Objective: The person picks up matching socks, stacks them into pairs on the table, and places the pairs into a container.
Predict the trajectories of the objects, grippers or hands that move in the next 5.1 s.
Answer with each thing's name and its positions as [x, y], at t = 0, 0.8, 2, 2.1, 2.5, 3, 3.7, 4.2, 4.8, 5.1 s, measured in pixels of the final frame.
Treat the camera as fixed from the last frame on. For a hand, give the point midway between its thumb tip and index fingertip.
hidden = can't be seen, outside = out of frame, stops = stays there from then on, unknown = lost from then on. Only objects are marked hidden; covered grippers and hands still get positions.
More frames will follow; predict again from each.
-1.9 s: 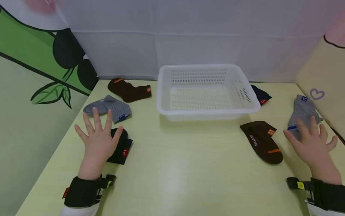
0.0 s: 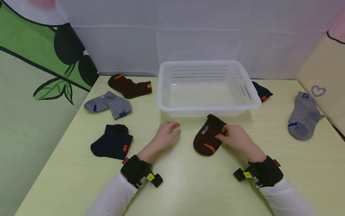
brown sock with orange marks: [209, 135] [194, 134] [202, 129] [202, 129] [201, 130] [200, 130] [200, 129] [200, 129] [201, 127] [201, 131]
left hand: [175, 128] [178, 138] [170, 129] [169, 129] [167, 130] [171, 127] [173, 131] [172, 126] stops
right hand: [214, 137] [198, 138] [221, 124] [220, 126] [220, 133] [222, 133] [219, 137] [218, 136] [220, 129] [222, 126]

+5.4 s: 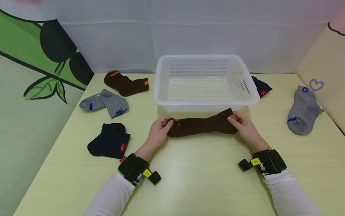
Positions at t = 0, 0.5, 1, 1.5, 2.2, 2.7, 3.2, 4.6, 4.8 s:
brown sock with orange marks: [125, 85] [125, 85] [125, 85] [125, 85] [125, 85] [125, 85] [125, 83] [133, 85] [137, 87]
left hand: [169, 121] [167, 119] [169, 123] [165, 123] [167, 125] [165, 120] [140, 92] [152, 96] [152, 100]
right hand: [221, 117] [222, 117] [218, 123] [217, 125] [219, 123] [224, 115] [223, 118] stops

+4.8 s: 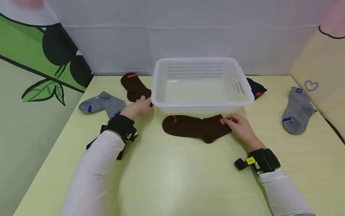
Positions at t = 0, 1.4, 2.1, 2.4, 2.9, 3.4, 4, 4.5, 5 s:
brown sock with orange marks: [136, 89] [143, 120] [157, 148] [166, 152] [169, 156] [180, 160] [199, 159] [202, 155] [202, 155]
left hand: [150, 102] [151, 141] [178, 171] [187, 172] [149, 142] [151, 144] [161, 150] [163, 150] [164, 153]
right hand: [220, 120] [220, 119] [220, 119] [221, 115] [194, 160] [198, 158] [217, 145] [223, 144] [221, 147]

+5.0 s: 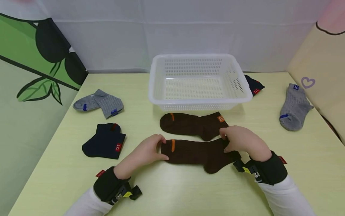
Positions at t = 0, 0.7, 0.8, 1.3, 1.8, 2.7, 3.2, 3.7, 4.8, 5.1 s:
brown sock with orange marks: [199, 153] [199, 154] [198, 156] [199, 138] [198, 126] [197, 125] [196, 126] [196, 125] stops
left hand: [162, 151] [158, 151] [158, 151] [158, 132] [158, 119] [158, 120] [156, 120] [157, 121] [154, 118] [158, 121]
right hand: [219, 145] [226, 148] [225, 148] [219, 131] [219, 118] [220, 119] [219, 122] [218, 121] [216, 122] [213, 124]

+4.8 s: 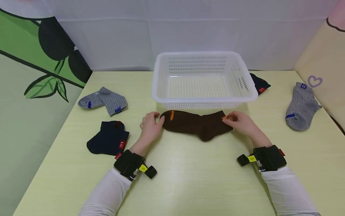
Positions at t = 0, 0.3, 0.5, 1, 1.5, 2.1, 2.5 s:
brown sock with orange marks: [197, 124] [197, 124] [197, 125] [200, 121] [199, 121] [205, 100] [202, 76]
left hand: [158, 117] [161, 120] [162, 120] [158, 114] [156, 113] [160, 91] [170, 68]
right hand: [220, 121] [217, 123] [216, 124] [220, 112] [220, 114] [229, 90] unknown

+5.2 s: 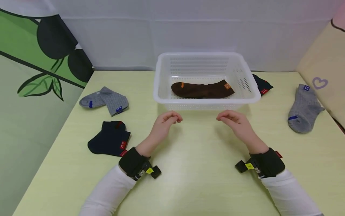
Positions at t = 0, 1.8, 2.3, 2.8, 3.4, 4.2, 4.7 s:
navy sock with red marks: [263, 85] hidden hidden [263, 97] [256, 118] [228, 130] [207, 131]

